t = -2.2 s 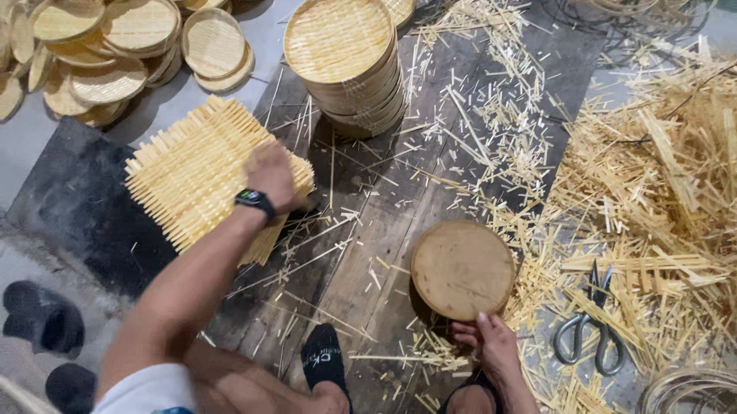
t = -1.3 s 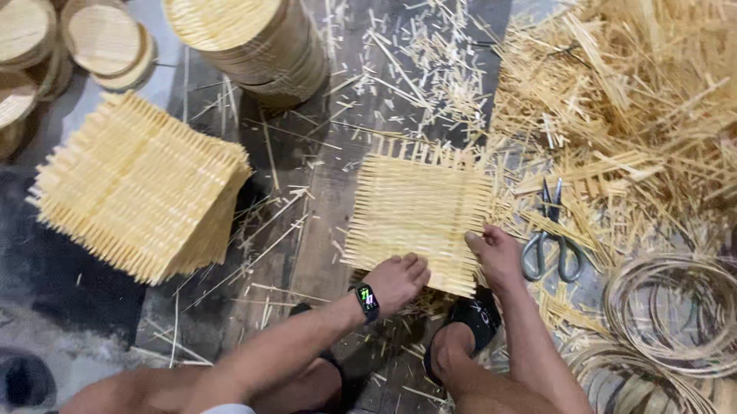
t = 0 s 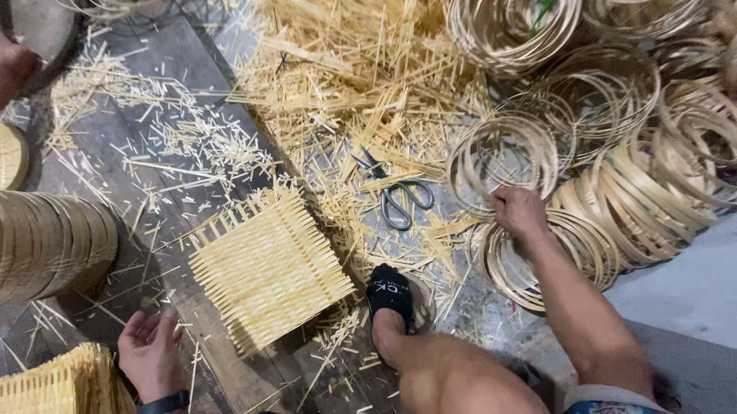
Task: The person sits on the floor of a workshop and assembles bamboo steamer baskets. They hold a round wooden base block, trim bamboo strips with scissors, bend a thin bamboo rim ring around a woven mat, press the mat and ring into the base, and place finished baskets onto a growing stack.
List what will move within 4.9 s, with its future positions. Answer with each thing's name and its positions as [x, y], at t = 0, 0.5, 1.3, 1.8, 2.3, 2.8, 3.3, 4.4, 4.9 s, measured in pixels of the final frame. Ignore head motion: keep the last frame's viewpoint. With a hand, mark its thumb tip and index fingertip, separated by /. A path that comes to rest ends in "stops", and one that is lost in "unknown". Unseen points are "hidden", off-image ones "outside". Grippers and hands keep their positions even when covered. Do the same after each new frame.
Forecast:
thin bamboo rim ring: [502, 164] [510, 173] [500, 169] [410, 289] [373, 379] [278, 305] [295, 313] [292, 260] [292, 259]
left hand: [170, 314]/[144, 316] [180, 309]/[160, 306] [241, 286]/[220, 269] [327, 220]/[341, 236] [247, 259]/[283, 306] [181, 284]/[208, 289] [205, 276]/[219, 293] [260, 277]/[252, 277] [256, 271]/[251, 272]
right hand: [494, 201]/[495, 198] [507, 201]/[507, 183] [549, 147]/[541, 149] [390, 208]/[382, 189] [291, 305]/[309, 295] [336, 185]/[322, 212] [327, 195]/[325, 221] [343, 222]/[344, 214] [339, 221]/[341, 213]

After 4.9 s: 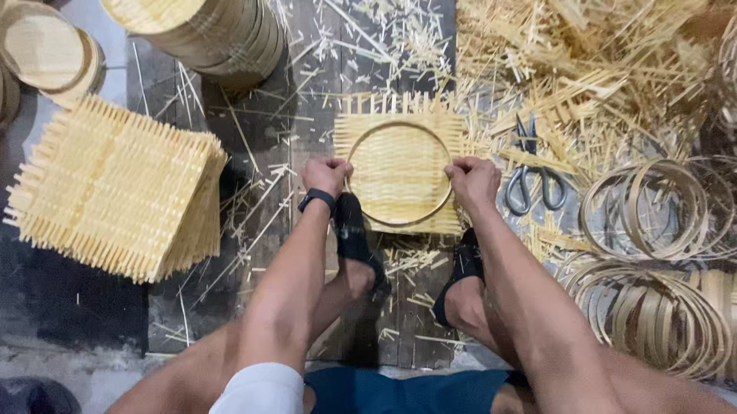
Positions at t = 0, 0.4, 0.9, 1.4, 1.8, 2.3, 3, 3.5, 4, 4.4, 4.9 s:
woven bamboo mat: [400, 169] [400, 169] [401, 165] [402, 163] [405, 163] [401, 166] [402, 180] [400, 170] [392, 175] [399, 169] [401, 206]
thin bamboo rim ring: [398, 174] [398, 179] [401, 182] [397, 183] [393, 183] [390, 184] [405, 191] [407, 185] [396, 187] [401, 175] [394, 196]
left hand: [349, 166]/[344, 164] [350, 166]/[346, 166] [378, 139]/[371, 129] [386, 130]/[388, 129] [385, 130]/[386, 124] [386, 129]/[387, 126] [398, 130]/[390, 144] [378, 126]/[377, 121] [384, 128]/[380, 147] [394, 130]/[385, 132] [384, 224]/[387, 208]
right hand: [450, 167]/[454, 162] [446, 171]/[452, 167] [389, 217]/[398, 168] [369, 232]/[372, 190] [363, 227]/[366, 191] [387, 174]/[386, 166] [423, 134]/[428, 157] [393, 122]/[404, 134] [384, 163]/[399, 134] [376, 219]/[377, 185] [542, 193]/[551, 173]

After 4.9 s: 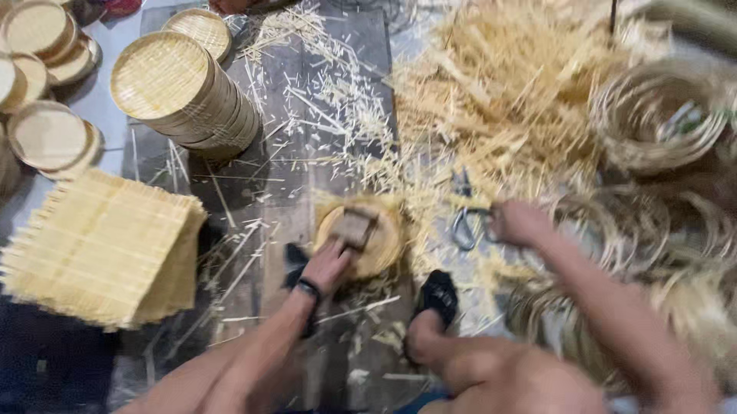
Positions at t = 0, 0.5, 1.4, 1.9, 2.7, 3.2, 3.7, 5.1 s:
round wooden base block: [358, 237] [351, 247] [373, 237] [374, 239] [377, 238] [373, 237] [375, 241] [373, 245]
woven bamboo mat: [358, 239] [351, 249] [372, 239] [374, 242] [375, 240] [370, 239] [373, 242] [372, 245]
thin bamboo rim ring: [358, 239] [351, 249] [372, 239] [374, 242] [375, 240] [370, 239] [373, 242] [372, 245]
metal scissors: [470, 214] [471, 225] [433, 232] [423, 225] [422, 222] [441, 225] [430, 226] [436, 227]
left hand: [351, 265]/[353, 250] [375, 251]/[356, 214] [391, 255]/[379, 219] [387, 263]/[388, 225] [399, 252]/[376, 210] [392, 263]/[383, 212] [390, 272]/[393, 220] [390, 269]/[393, 236]
right hand: [486, 227]/[492, 210] [465, 249]/[480, 232] [439, 244]/[450, 233] [434, 239]/[450, 226] [439, 233]/[450, 224] [439, 243]/[460, 224] [441, 240]/[451, 226] [441, 233]/[451, 223]

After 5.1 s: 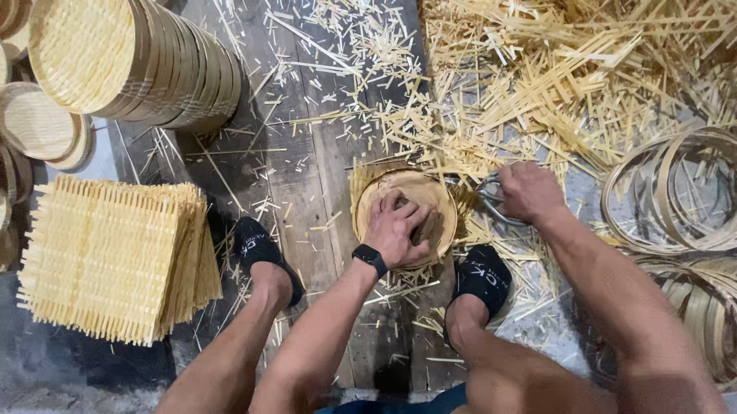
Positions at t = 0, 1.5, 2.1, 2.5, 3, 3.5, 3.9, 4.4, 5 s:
round wooden base block: [405, 217] [403, 220] [406, 223] [414, 233] [414, 233] [410, 230] [410, 215] [407, 202] [460, 203]
woven bamboo mat: [404, 217] [403, 220] [406, 224] [414, 234] [414, 234] [410, 231] [410, 218] [402, 206] [398, 198]
thin bamboo rim ring: [404, 217] [403, 220] [406, 224] [414, 234] [414, 234] [410, 231] [410, 218] [402, 206] [398, 198]
metal scissors: [484, 190] [471, 184] [530, 157] [530, 171] stops
left hand: [427, 245]/[429, 206] [406, 230]/[427, 199] [408, 197]/[398, 166] [429, 182]/[420, 177] [409, 177]/[404, 169] [373, 206]/[365, 204] [386, 239]/[395, 237] [380, 220]/[381, 211] [376, 177]/[378, 170]
right hand: [490, 193]/[503, 178] [484, 192]/[497, 175] [521, 182]/[557, 169] [454, 205]/[456, 207] [451, 215]/[456, 218] [452, 225]/[455, 227] [450, 232]/[445, 239] [449, 224]/[460, 208] [491, 204]/[471, 190]

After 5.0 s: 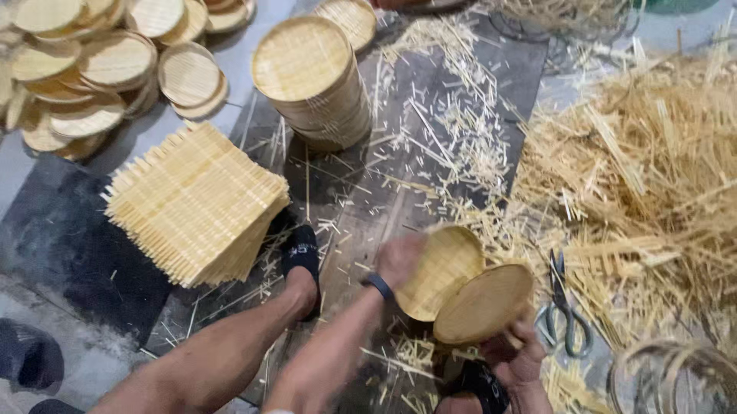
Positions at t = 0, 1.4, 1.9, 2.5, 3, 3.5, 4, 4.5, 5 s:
round wooden base block: [484, 305] [486, 342] [483, 334] [448, 276] [444, 272] hidden hidden hidden hidden
woven bamboo mat: [438, 273] [300, 53] [299, 52] [295, 58] stops
thin bamboo rim ring: [438, 273] [300, 53] [299, 52] [295, 58] stops
woven bamboo mat: [193, 201] [193, 201] [193, 201] [193, 201] [170, 182] [439, 271] [421, 265] [431, 274] [431, 274]
thin bamboo rim ring: hidden hidden hidden hidden hidden hidden [676, 391] [660, 388] [705, 353]
left hand: [419, 248]/[421, 243] [311, 95]/[320, 94] [325, 103]/[329, 86] [340, 225]/[343, 202] [213, 183]/[219, 182] [426, 333]/[438, 306] [366, 258]/[362, 252] [334, 225]/[319, 210] [420, 229]/[422, 211]
right hand: [511, 319]/[495, 300] [511, 368]/[499, 338] [517, 344]/[501, 320] [478, 315]/[467, 325] [485, 327]/[472, 330] [478, 299]/[480, 290] [457, 292]/[467, 288] [627, 406]/[624, 395] outside

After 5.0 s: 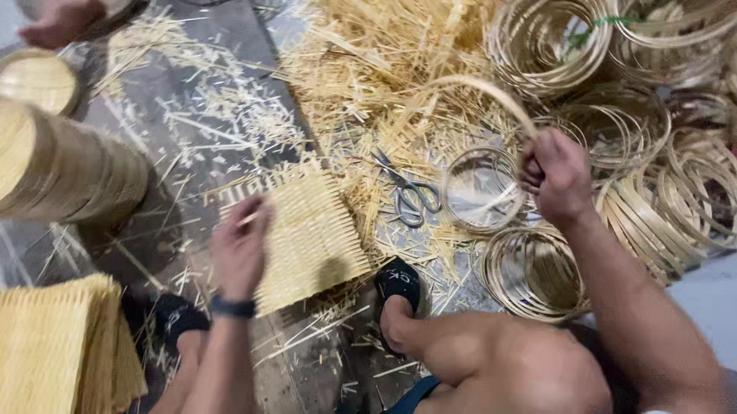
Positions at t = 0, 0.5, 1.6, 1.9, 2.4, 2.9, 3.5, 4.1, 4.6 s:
thin bamboo rim ring: [470, 144] [423, 181] [384, 187] [312, 180] [332, 316] [336, 326] [312, 240] [308, 256] [300, 234]
left hand: [262, 212]/[254, 196] [361, 181]/[353, 159] [364, 233]/[357, 227] [248, 221]/[271, 207] [253, 203]/[311, 252] [265, 206]/[306, 260] [228, 211]/[251, 220] [232, 214]/[247, 235] [243, 234]/[245, 230]
right hand: [541, 137]/[529, 160] [501, 130]/[497, 156] [413, 115]/[394, 135] [398, 127]/[383, 135] [304, 252]/[302, 239] [308, 261]/[311, 252] [378, 149]/[364, 171] [365, 168]/[369, 198] [356, 200]/[358, 194]

